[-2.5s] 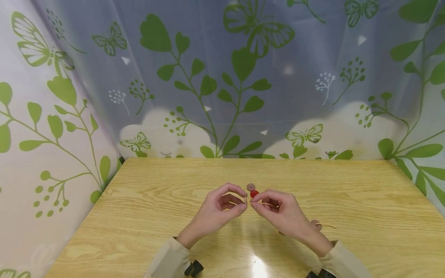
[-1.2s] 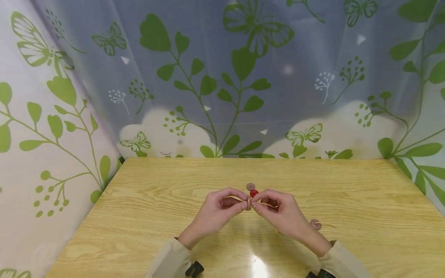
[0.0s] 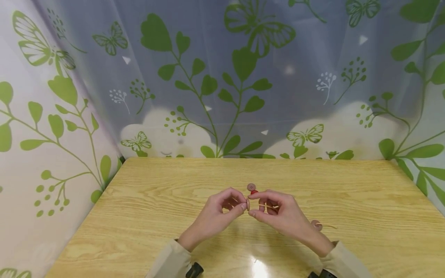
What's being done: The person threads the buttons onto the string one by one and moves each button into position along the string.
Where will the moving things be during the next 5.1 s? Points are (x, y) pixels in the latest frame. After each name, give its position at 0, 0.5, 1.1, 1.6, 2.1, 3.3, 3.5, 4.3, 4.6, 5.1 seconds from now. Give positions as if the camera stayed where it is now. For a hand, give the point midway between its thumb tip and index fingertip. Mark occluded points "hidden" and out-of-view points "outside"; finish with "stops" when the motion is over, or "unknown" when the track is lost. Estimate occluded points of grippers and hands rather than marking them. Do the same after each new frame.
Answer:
brown button: (248, 205) (250, 206) (252, 208) (254, 209) (255, 211) (259, 219) (259, 219) (265, 226) (266, 228) (269, 230)
thin tan string: (267, 206) (267, 205) (259, 207) (249, 206) (249, 208) (250, 212) (250, 212) (252, 214) (253, 216) (254, 218)
left hand: (245, 202) (247, 203) (240, 201) (238, 199) (236, 196) (231, 194) (230, 193) (227, 192) stops
right hand: (250, 202) (250, 203) (251, 205) (251, 206) (252, 208) (255, 214) (255, 215) (260, 221) (262, 224) (266, 226)

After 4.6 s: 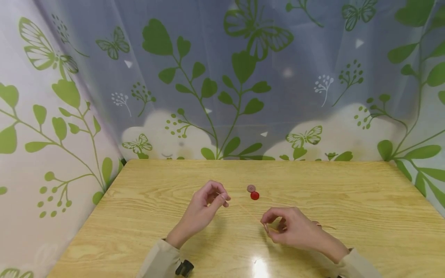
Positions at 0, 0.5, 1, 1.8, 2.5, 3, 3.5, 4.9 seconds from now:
thin tan string: (252, 216) (254, 219) (253, 219) (251, 221) (249, 218) (244, 217) (246, 210) (262, 207)
left hand: (226, 192) (225, 191) (224, 190) (230, 197) (233, 200) (233, 201) (232, 201) (245, 204)
right hand: (261, 224) (265, 227) (267, 228) (262, 229) (251, 212) (239, 210) (245, 206) (253, 205)

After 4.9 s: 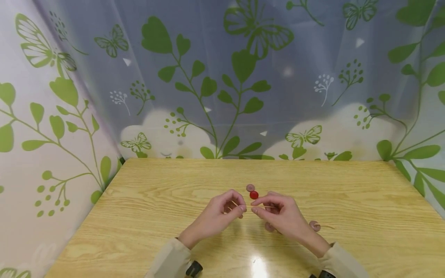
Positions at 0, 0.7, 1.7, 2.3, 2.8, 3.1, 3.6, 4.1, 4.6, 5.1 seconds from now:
red button: (254, 195) (254, 195) (254, 195) (253, 198) (253, 200) (252, 201) (249, 194) (246, 189) (244, 186) (246, 191)
thin tan string: (261, 207) (277, 207) (284, 213) (284, 215) (284, 215) (284, 215) (283, 215) (283, 216) (283, 215) (280, 209)
left hand: (245, 204) (244, 197) (252, 192) (252, 197) (252, 200) (251, 200) (250, 193) (249, 188) (246, 186) (248, 190)
right hand: (253, 204) (261, 201) (270, 198) (271, 198) (271, 198) (271, 198) (271, 198) (270, 198) (267, 196) (262, 196)

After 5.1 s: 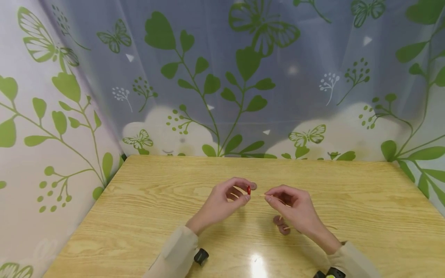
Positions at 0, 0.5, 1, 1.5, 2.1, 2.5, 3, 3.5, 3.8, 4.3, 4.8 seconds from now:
red button: (249, 191) (251, 195) (252, 197) (253, 198) (253, 198) (254, 199) (253, 199) stops
thin tan string: (282, 208) (281, 206) (279, 205) (278, 205) (274, 202) stops
left hand: (251, 189) (252, 192) (252, 194) (253, 196) (253, 195) (254, 196) (253, 197) stops
right hand: (264, 196) (262, 195) (259, 196) (260, 197) (258, 198) stops

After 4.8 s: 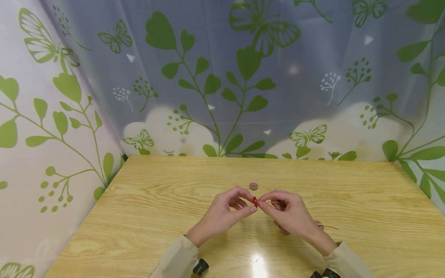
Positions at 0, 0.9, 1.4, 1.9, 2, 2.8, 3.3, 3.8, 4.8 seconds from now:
red button: (255, 202) (256, 205) (254, 204) (255, 204) (254, 204) (258, 205) (258, 206) (259, 206) (260, 213)
thin tan string: (275, 202) (275, 204) (274, 205) (272, 206) (272, 206) (270, 210) (268, 208) (264, 209) (254, 209)
left hand: (254, 200) (253, 201) (251, 201) (251, 202) (252, 202) (251, 203) (249, 202) (244, 200) (233, 195)
right hand: (257, 200) (258, 202) (257, 201) (255, 202) (254, 202) (256, 204) (255, 203) (256, 203) (256, 209)

